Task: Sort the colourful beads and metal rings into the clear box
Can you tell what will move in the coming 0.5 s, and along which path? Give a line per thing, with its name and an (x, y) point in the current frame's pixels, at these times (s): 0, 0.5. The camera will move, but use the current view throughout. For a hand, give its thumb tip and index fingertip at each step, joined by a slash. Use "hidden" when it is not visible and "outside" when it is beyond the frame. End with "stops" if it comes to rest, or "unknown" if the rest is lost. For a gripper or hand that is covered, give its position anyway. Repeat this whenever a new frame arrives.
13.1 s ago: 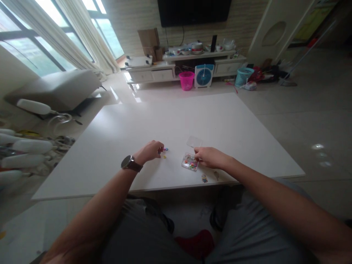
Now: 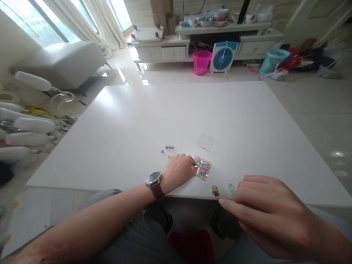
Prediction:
left hand: (195, 167)/(193, 167) (191, 171)/(188, 173)

